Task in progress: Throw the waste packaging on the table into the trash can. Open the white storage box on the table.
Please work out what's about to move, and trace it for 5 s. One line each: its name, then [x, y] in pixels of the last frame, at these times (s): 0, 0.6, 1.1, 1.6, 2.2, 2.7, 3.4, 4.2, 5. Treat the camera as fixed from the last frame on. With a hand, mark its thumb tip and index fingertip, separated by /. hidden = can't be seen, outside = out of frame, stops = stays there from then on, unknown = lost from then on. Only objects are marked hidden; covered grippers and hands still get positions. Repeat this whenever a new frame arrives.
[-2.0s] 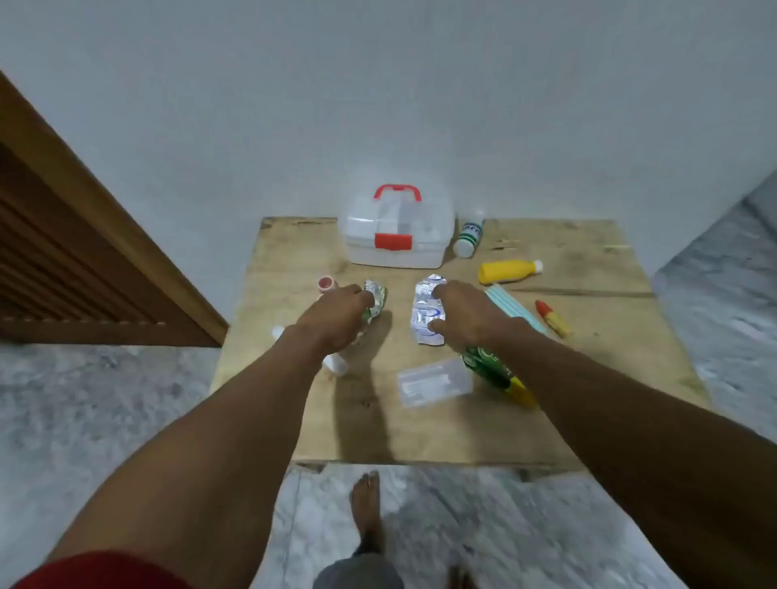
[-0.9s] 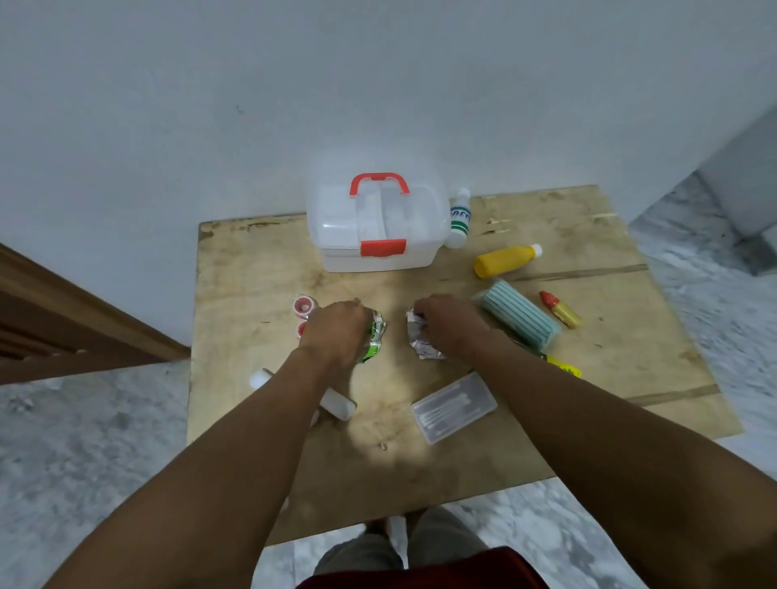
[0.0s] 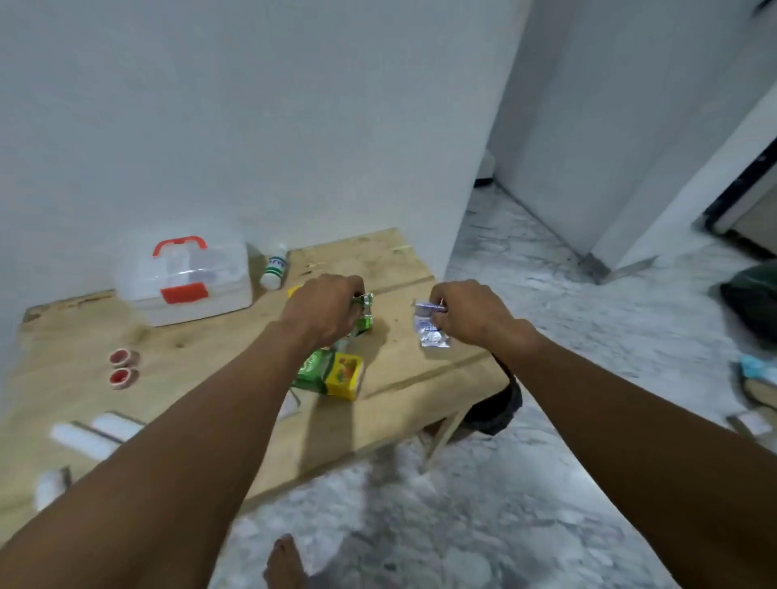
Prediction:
green and silver foil wrapper: [365, 312] [491, 315] [491, 351] [460, 397] [446, 411] [446, 411] hidden hidden hidden
silver foil wrapper: [430, 325] [544, 316] [527, 337] [481, 382] [461, 411] [461, 411] hidden hidden hidden
white storage box with red handle: [185, 282] [185, 282] [185, 282] [185, 282] [185, 282] [185, 282] [185, 282] [185, 282] [212, 281]
left hand: [358, 301]/[360, 294] [506, 291]/[502, 289] [504, 332]/[501, 324] [465, 372]/[466, 370] [469, 398]/[465, 390] [523, 270]/[507, 260] [312, 398]/[279, 384] [126, 301]/[110, 283] [143, 282]/[142, 253]
right hand: [436, 314]/[432, 308] [556, 302]/[554, 301] [542, 319]/[536, 319] [495, 364]/[493, 364] [489, 378]/[479, 372] [534, 267]/[527, 260] [369, 344]/[362, 319] [178, 304]/[194, 301] [191, 280]/[193, 288]

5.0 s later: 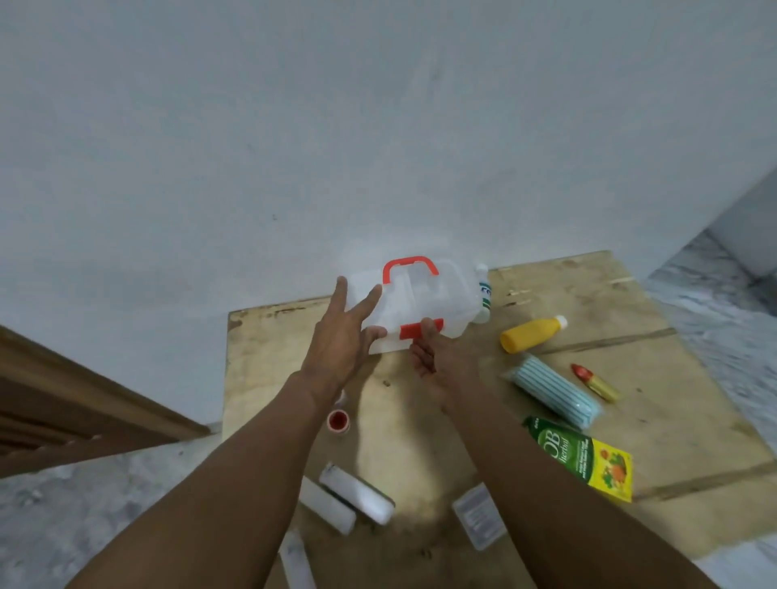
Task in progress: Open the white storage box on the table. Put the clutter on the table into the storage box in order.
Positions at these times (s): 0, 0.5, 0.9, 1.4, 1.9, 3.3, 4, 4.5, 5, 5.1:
white storage box with red handle: [413, 306] [416, 309] [409, 305] [412, 327] [416, 330] [417, 316] [415, 324] [410, 320] stops
green and yellow medicine carton: [582, 458] [582, 458] [582, 458] [582, 458] [582, 458] [582, 458] [582, 458] [582, 458] [562, 455] [560, 451]
left hand: [376, 321]/[373, 282] [381, 325]/[375, 289] [387, 326]/[371, 286] [401, 360]/[360, 315] [410, 364]/[372, 326] [421, 353]/[372, 313] [407, 363]/[356, 317] [415, 362]/[360, 318] stops
right hand: [421, 320]/[421, 329] [427, 320]/[441, 318] [434, 316]/[437, 308] [446, 342]/[450, 335] [451, 282]/[456, 270] [435, 220]/[434, 204] [449, 226]/[450, 178] [520, 428]/[525, 391] [586, 485]/[589, 437] [585, 486]/[591, 440]

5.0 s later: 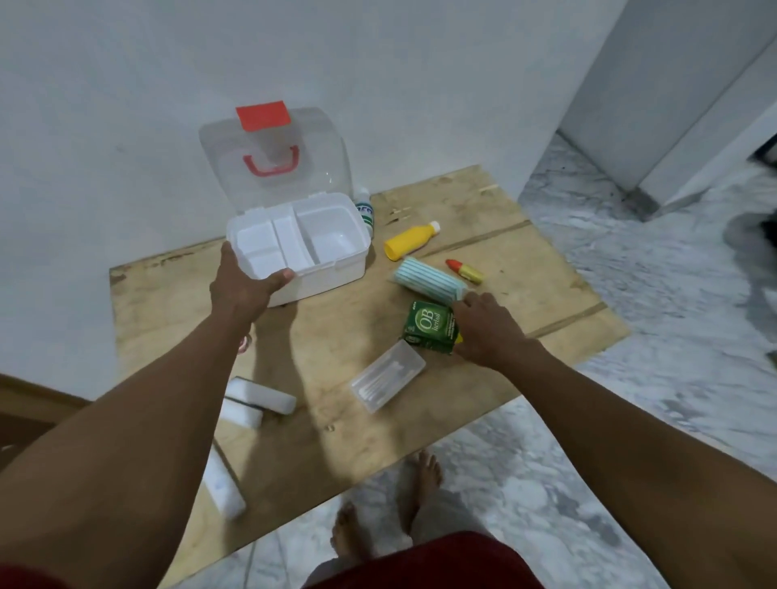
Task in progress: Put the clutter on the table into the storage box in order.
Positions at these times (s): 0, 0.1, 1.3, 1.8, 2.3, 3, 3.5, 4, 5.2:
green and yellow medicine carton: [438, 329] [435, 326] [316, 231] [310, 237] stops
pack of teal face masks: [430, 281] [430, 281] [430, 281] hidden hidden [424, 277] [411, 258] [343, 208] [323, 263]
left hand: [290, 268]/[237, 244] [292, 267]/[236, 244] [296, 267]/[248, 214] [298, 267]/[244, 216] [299, 267]/[244, 217] [306, 268]/[249, 224] [302, 271]/[236, 227] [301, 271]/[231, 228] [302, 264]/[243, 218]
right hand: [453, 344]/[455, 308] [451, 344]/[455, 310] [328, 228]/[331, 199] [297, 254]/[314, 221] [314, 248]/[319, 218] [411, 272]/[415, 246] [411, 272]/[419, 251] [366, 218]/[355, 192] [323, 262]/[326, 260]

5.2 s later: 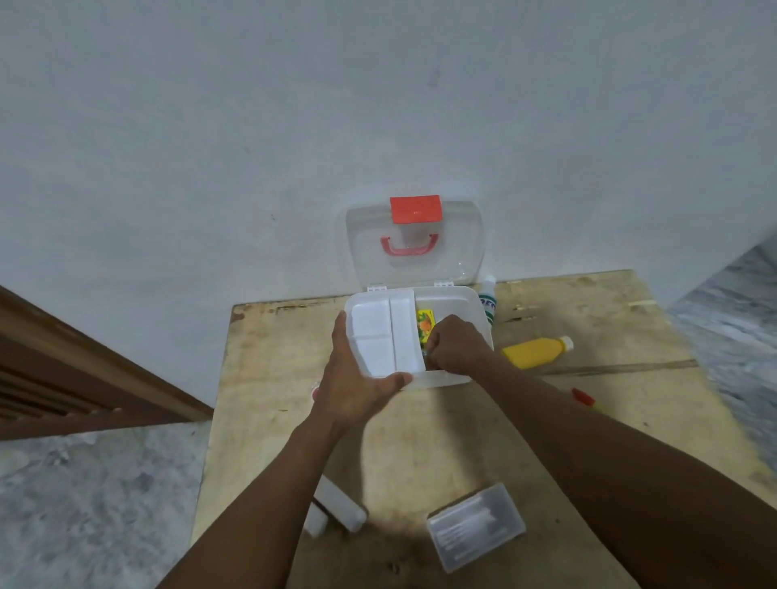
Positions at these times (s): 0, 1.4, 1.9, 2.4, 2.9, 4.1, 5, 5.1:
clear plastic case: [475, 527] [467, 526] [494, 344] [437, 322] [420, 321] stops
yellow bottle with white cap: [537, 352] [537, 352] [537, 352] [537, 352] [537, 352] [528, 360] [514, 355] [516, 360]
left hand: [413, 375]/[365, 309] [409, 378]/[351, 321] [409, 379]/[340, 318] [410, 376]/[356, 316] [420, 372]/[354, 317] [410, 369]/[342, 315] [418, 371]/[374, 318] [419, 372]/[371, 317]
right hand: [430, 357]/[432, 353] [496, 546]/[483, 492] [505, 378]/[522, 338] [454, 339]/[457, 311] [411, 338]/[408, 310] [538, 364]/[552, 358] [524, 334]/[556, 328] [526, 336]/[555, 326]

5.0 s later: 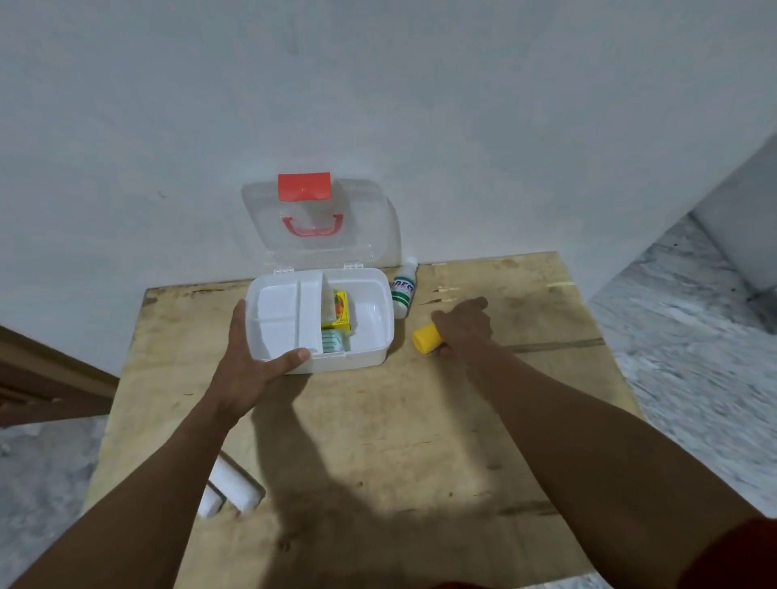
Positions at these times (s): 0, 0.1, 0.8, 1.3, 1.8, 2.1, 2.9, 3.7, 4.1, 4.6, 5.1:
yellow bottle with white cap: [431, 336] [431, 341] [404, 282] [365, 296] stops
white bottle with green label: [403, 290] [403, 290] [403, 290] [403, 290] [403, 290] [403, 290] [403, 290] [414, 288] [400, 279] [363, 313] [368, 317]
left hand: [309, 352]/[271, 299] [309, 352]/[267, 299] [305, 354]/[255, 299] [306, 354]/[264, 301] [305, 353]/[266, 302] [303, 352]/[263, 300] [309, 352]/[263, 301] [309, 349]/[270, 296] [306, 354]/[253, 297] [305, 353]/[262, 302] [305, 352]/[264, 302]
right hand: [437, 315]/[470, 310] [438, 317]/[470, 307] [389, 285]/[425, 239] [355, 309]/[367, 271] [361, 307]/[368, 278] [371, 308]/[375, 283] [414, 270]/[426, 264] [409, 273]/[422, 253] [396, 263]/[423, 235] [352, 321]/[363, 288] [366, 318]/[374, 289]

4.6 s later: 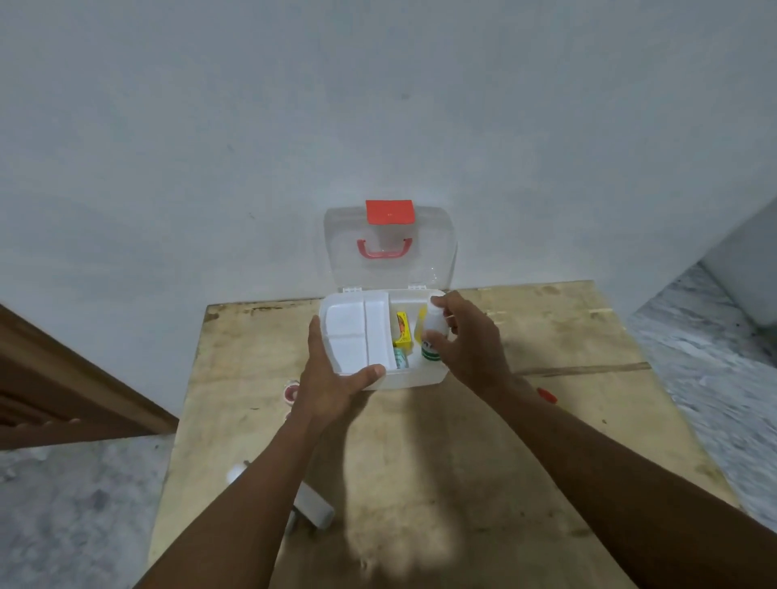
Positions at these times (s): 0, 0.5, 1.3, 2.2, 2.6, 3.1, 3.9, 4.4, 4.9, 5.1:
small yellow bottle with red cap: [549, 397] [549, 397] hidden [532, 389] [440, 336] [410, 352] stops
left hand: [383, 367]/[340, 318] [384, 366]/[340, 318] [386, 370]/[325, 311] [389, 374]/[341, 319] [390, 372]/[332, 315] [380, 370]/[336, 318] [381, 368]/[333, 312] [382, 369]/[335, 312] [385, 366]/[342, 312] [386, 365]/[343, 313]
right hand: [425, 337]/[435, 306] [433, 336]/[441, 308] [472, 354]/[483, 333] [539, 405]/[525, 382] [439, 340]/[440, 313] [412, 341]/[413, 340] [410, 340]/[414, 345] [429, 336]/[434, 340] [430, 376]/[432, 295] [423, 372]/[427, 294]

